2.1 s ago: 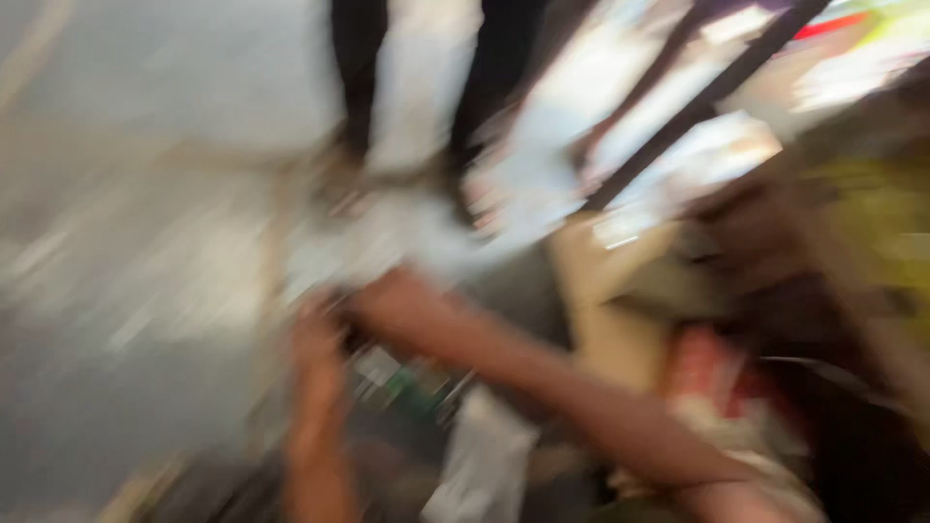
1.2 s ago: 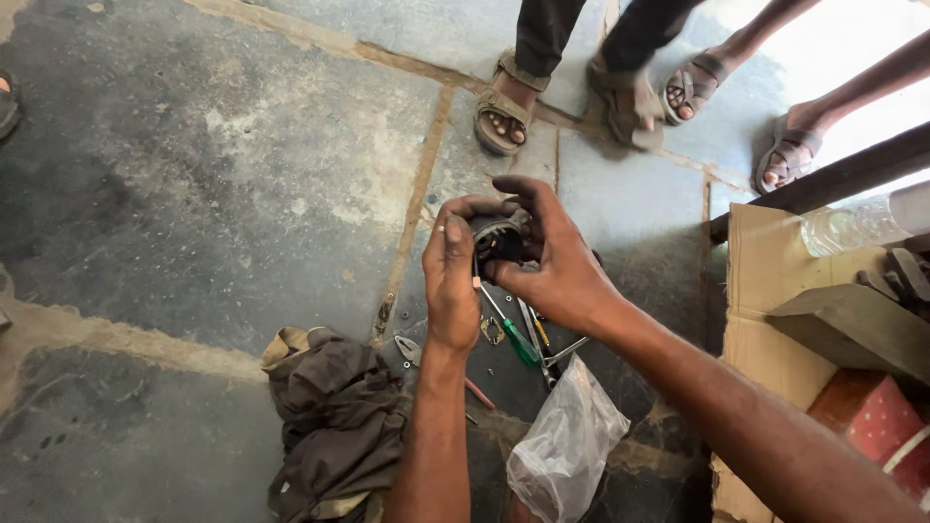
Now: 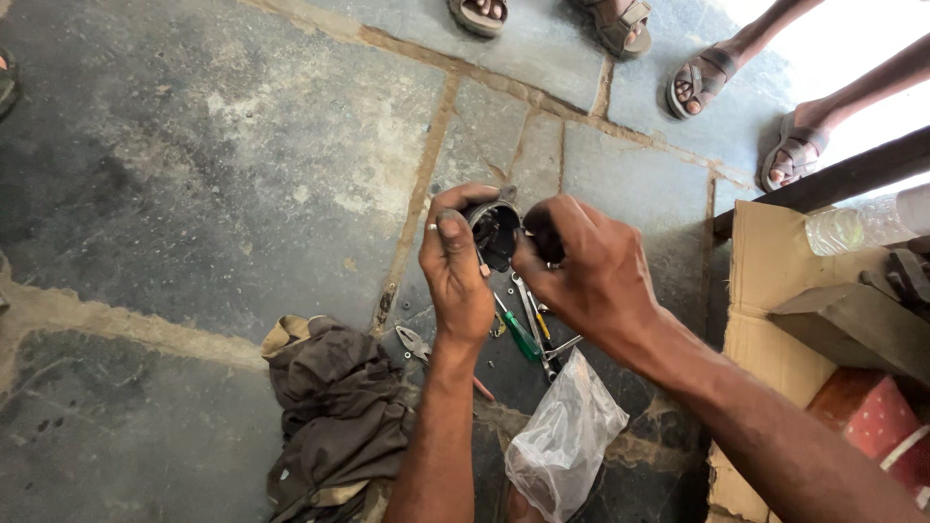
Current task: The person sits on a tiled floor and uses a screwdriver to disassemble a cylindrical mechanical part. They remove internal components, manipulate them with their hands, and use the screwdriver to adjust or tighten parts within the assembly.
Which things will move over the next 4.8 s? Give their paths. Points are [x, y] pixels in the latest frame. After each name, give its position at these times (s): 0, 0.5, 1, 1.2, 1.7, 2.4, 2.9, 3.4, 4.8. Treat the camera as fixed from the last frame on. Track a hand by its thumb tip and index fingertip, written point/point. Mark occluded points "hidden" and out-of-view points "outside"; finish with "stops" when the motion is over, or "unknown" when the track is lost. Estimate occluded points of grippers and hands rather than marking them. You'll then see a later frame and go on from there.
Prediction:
round metal motor end housing: [494, 232] [491, 230] [502, 235] [498, 237] [460, 224] [427, 247] [385, 269] [392, 259] [392, 260]
green-handled screwdriver: [509, 318] [509, 318] [509, 318] [509, 318] [509, 318] [509, 318] [463, 317] [494, 264] [483, 288]
left hand: [440, 223]/[488, 198] [435, 214]/[487, 191] [466, 218]/[505, 204] [460, 214]/[491, 203] [477, 240]/[458, 192] [462, 257]/[426, 227] [414, 269]/[382, 250] [427, 261]/[387, 235] [425, 262]/[389, 235]
right hand: [521, 240]/[539, 227] [521, 236]/[520, 220] [517, 244]/[526, 234] [513, 237]/[523, 230] [512, 341]/[519, 309] [519, 307]/[519, 298] [478, 361]/[460, 330] [494, 287]/[499, 261] [515, 333]/[476, 300]

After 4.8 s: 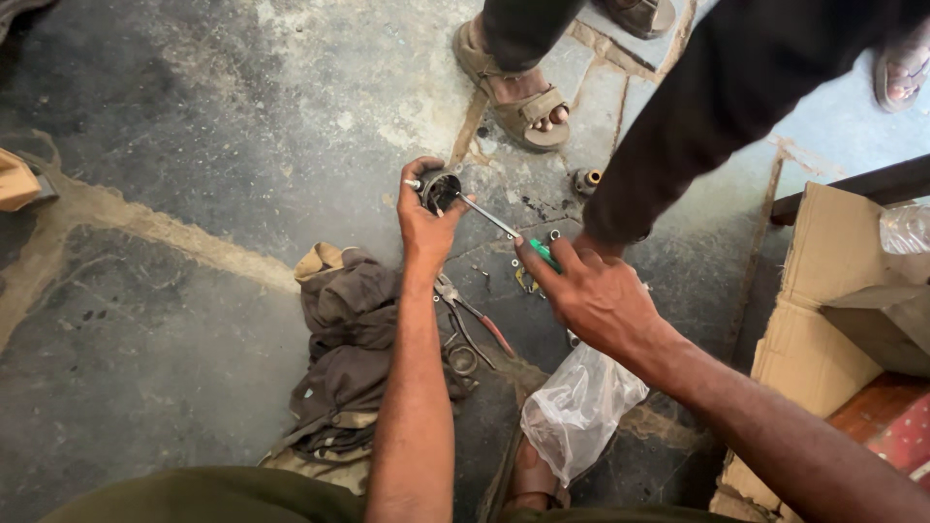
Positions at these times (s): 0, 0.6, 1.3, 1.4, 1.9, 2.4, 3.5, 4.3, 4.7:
round metal motor end housing: [440, 192] [443, 196] [451, 199] [451, 199] [449, 200] [454, 203] [457, 201] [462, 226] [467, 228]
green-handled screwdriver: [523, 240] [522, 243] [531, 245] [534, 243] [533, 240] [537, 243] [541, 235] [533, 256] [535, 269]
left hand: [474, 199]/[441, 165] [477, 204]/[446, 175] [484, 205]/[453, 175] [484, 205]/[453, 175] [480, 206]/[453, 176] [483, 211]/[458, 181] [461, 191]/[457, 177] [446, 198]/[461, 196] [451, 202]/[466, 202]
right hand: [564, 282]/[528, 241] [549, 276]/[538, 243] [538, 249]/[540, 255] [540, 255]/[550, 237] [544, 246]/[548, 238] [548, 253]/[552, 241] [567, 261]/[544, 227] [554, 285]/[536, 260] [543, 286]/[534, 269]

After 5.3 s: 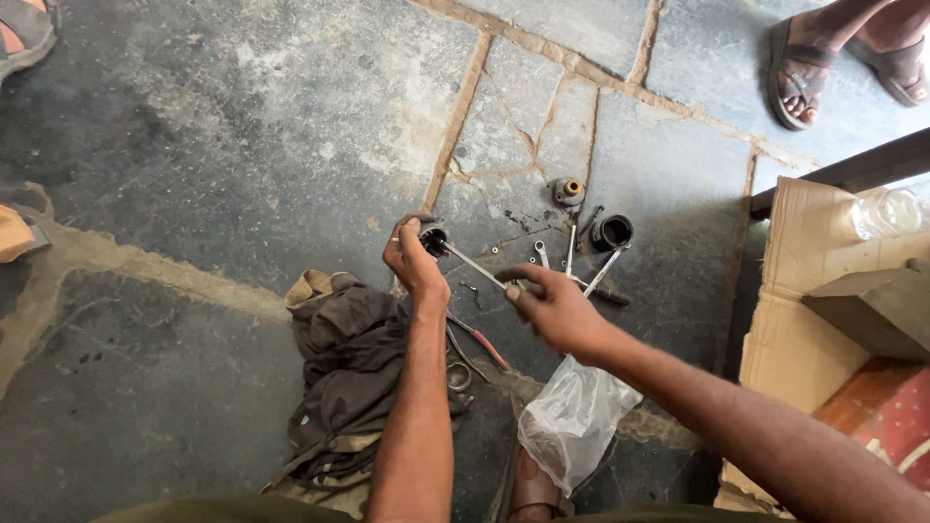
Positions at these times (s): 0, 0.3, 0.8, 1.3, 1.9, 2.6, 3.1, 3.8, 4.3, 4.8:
green-handled screwdriver: [503, 286] [504, 278] [505, 281] [502, 266] [508, 265] [502, 262] [506, 271] [507, 277] [512, 285] [504, 270]
right hand: [515, 300]/[503, 271] [521, 292]/[511, 262] [517, 299]/[509, 270] [523, 292]/[499, 261] [533, 288]/[506, 259] [532, 289]/[508, 255] [519, 286]/[512, 258] [522, 292]/[521, 270] [517, 298]/[504, 265] [531, 294]/[510, 265]

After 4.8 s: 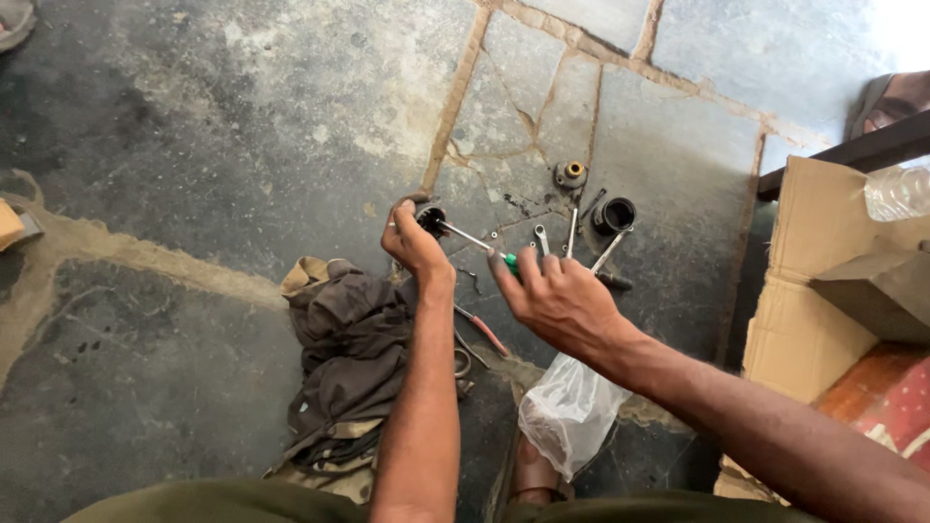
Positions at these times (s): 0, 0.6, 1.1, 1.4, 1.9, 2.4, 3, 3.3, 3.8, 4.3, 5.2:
green-handled screwdriver: [500, 256] [510, 264] [508, 265] [507, 262] [505, 268] [501, 261] [497, 256] [489, 264] [499, 266] [495, 275] [508, 262]
left hand: [403, 205]/[420, 196] [406, 205]/[425, 197] [410, 203]/[429, 195] [403, 207]/[423, 198] [402, 200]/[422, 191] [395, 205]/[414, 197] [391, 209]/[410, 200] [384, 208]/[404, 198] [391, 211]/[409, 202] [390, 206]/[409, 193] [400, 202]/[419, 191]
right hand: [527, 280]/[506, 251] [526, 277]/[521, 246] [525, 279]/[511, 252] [526, 275]/[516, 237] [514, 274]/[507, 266] [528, 286]/[497, 255] [512, 270]/[510, 243] [516, 291]/[489, 257] [511, 275]/[506, 246] [499, 279]/[490, 263] [518, 284]/[516, 268]

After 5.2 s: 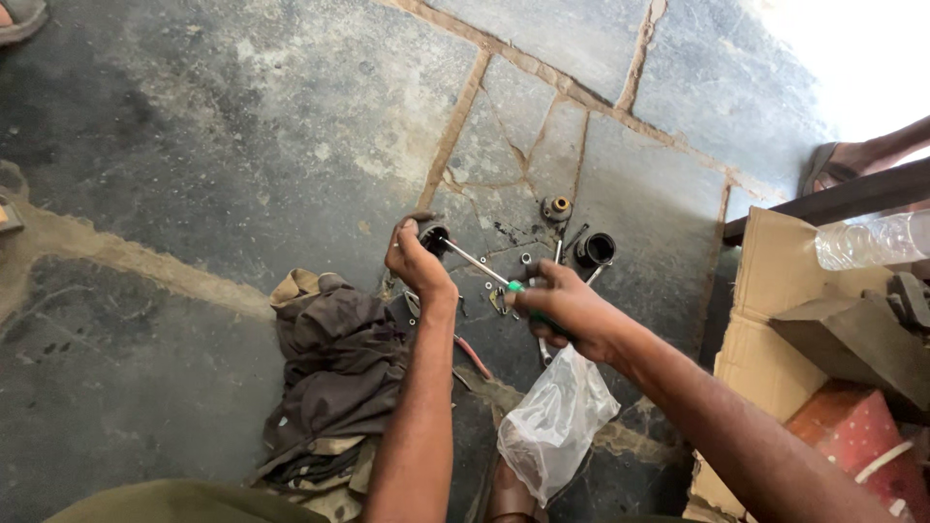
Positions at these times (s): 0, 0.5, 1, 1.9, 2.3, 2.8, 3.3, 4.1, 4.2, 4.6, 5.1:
round metal motor end housing: [433, 241] [433, 246] [431, 243] [428, 238] [433, 241] [432, 244] [457, 276] [462, 268] [460, 265] [453, 247] [480, 190]
green-handled screwdriver: [507, 283] [500, 283] [511, 283] [505, 275] [500, 284] [499, 281] [510, 300] [514, 292] [511, 288] [502, 260] [522, 198]
left hand: [407, 221]/[426, 212] [409, 225]/[428, 218] [406, 224]/[424, 216] [402, 216]/[421, 209] [409, 222]/[427, 215] [410, 221]/[428, 218] [447, 233]/[456, 245] [459, 232]/[455, 233] [453, 230]/[451, 224] [439, 216]/[440, 212] [469, 157]/[460, 147]
right hand: [515, 304]/[513, 289] [516, 307]/[500, 283] [516, 294]/[514, 273] [523, 303]/[505, 272] [513, 296]/[500, 265] [523, 304]/[503, 280] [527, 324]/[515, 301] [536, 317]/[513, 290] [528, 311]/[509, 287] [520, 281]/[501, 254] [534, 217]/[522, 203]

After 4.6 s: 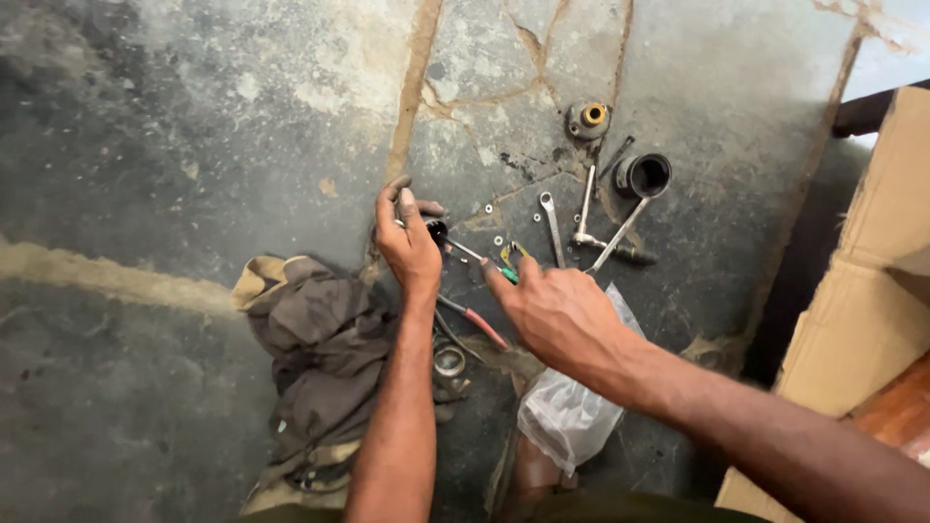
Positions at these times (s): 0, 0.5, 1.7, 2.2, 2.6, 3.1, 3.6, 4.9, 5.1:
round metal motor end housing: [433, 232] [462, 146] [443, 133] [444, 145] [446, 126] [440, 128] [441, 135] [420, 209] [419, 236]
green-handled screwdriver: [497, 269] [535, 134] [505, 130] [516, 161] [510, 148] [494, 132] [499, 134] [534, 404] [534, 404]
left hand: [407, 193]/[410, 180] [438, 93]/[424, 73] [401, 79]/[410, 68] [398, 86]/[404, 73] [388, 49]/[403, 44] [392, 71]/[404, 67] [394, 81]/[405, 71] [322, 187]/[343, 130] [286, 202]/[318, 123]
right hand: [523, 302]/[495, 258] [542, 203]/[523, 173] [543, 215]/[509, 166] [536, 225]/[534, 188] [520, 217]/[507, 186] [515, 205]/[505, 181] [516, 206]/[500, 173] [525, 286]/[521, 267] [485, 362]/[501, 278]

